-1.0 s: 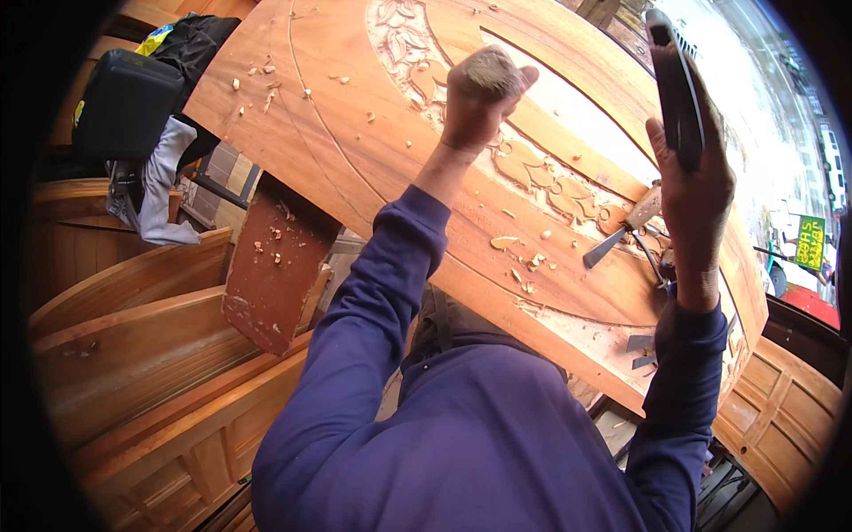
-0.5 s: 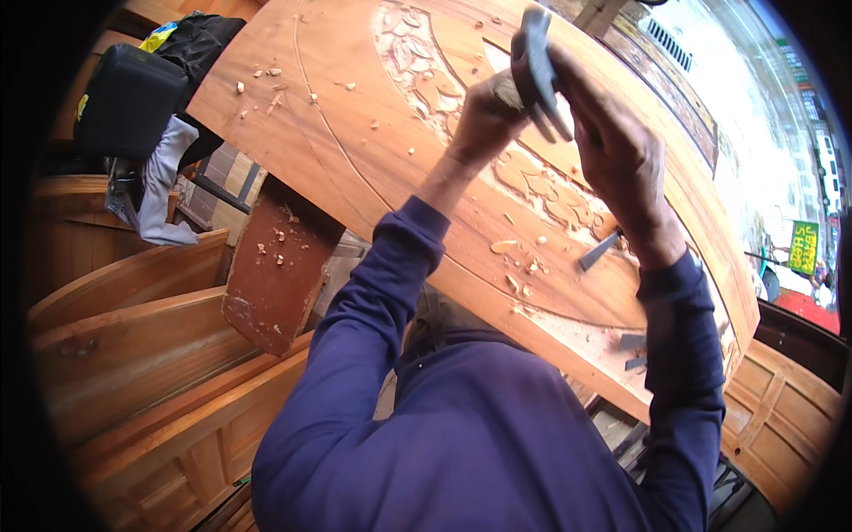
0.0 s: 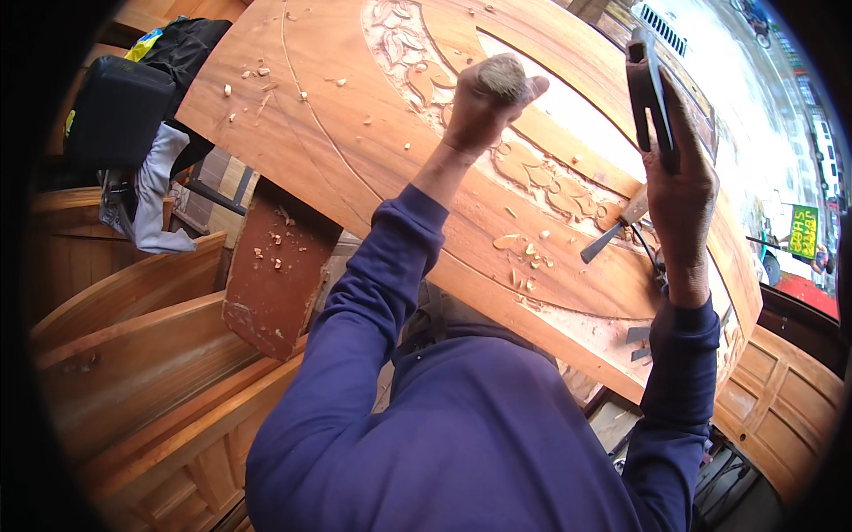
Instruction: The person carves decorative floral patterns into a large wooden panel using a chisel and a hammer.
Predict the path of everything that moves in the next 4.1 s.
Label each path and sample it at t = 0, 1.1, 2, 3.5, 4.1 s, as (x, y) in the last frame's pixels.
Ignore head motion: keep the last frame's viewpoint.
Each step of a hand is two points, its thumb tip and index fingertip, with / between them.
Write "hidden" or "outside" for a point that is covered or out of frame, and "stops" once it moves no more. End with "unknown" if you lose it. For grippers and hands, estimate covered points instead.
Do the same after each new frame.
claw hammer with wooden handle: (650, 101) (691, 103) (747, 152) (572, 325) (609, 362)
carving chisel with worn wooden handle: (498, 81) (528, 80) (547, 113) (506, 156) (506, 156)
left hand: (537, 80)/(521, 94) (563, 105)/(533, 102) (571, 118)/(557, 121) (580, 304)/(597, 278) (591, 342)/(587, 337)
right hand: (645, 140)/(661, 85) (665, 128)/(698, 77) (640, 120)/(659, 71) (544, 366)/(562, 314) (667, 381)/(655, 358)

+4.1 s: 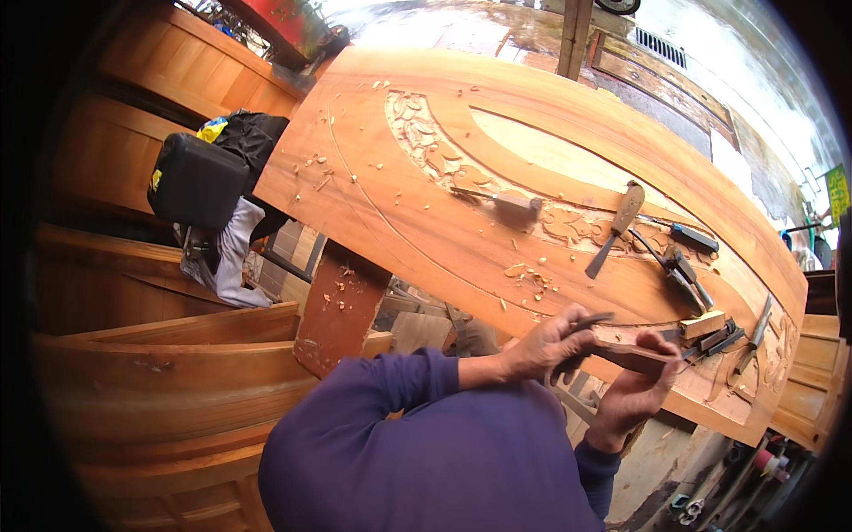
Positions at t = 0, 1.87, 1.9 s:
claw hammer with wooden handle: (615, 352) (663, 492) (667, 497)
left hand: (591, 333)/(592, 333) (562, 378)/(553, 377) (558, 372)/(549, 371)
right hand: (681, 363)/(665, 343) (696, 510)/(684, 506) (700, 516)/(688, 512)

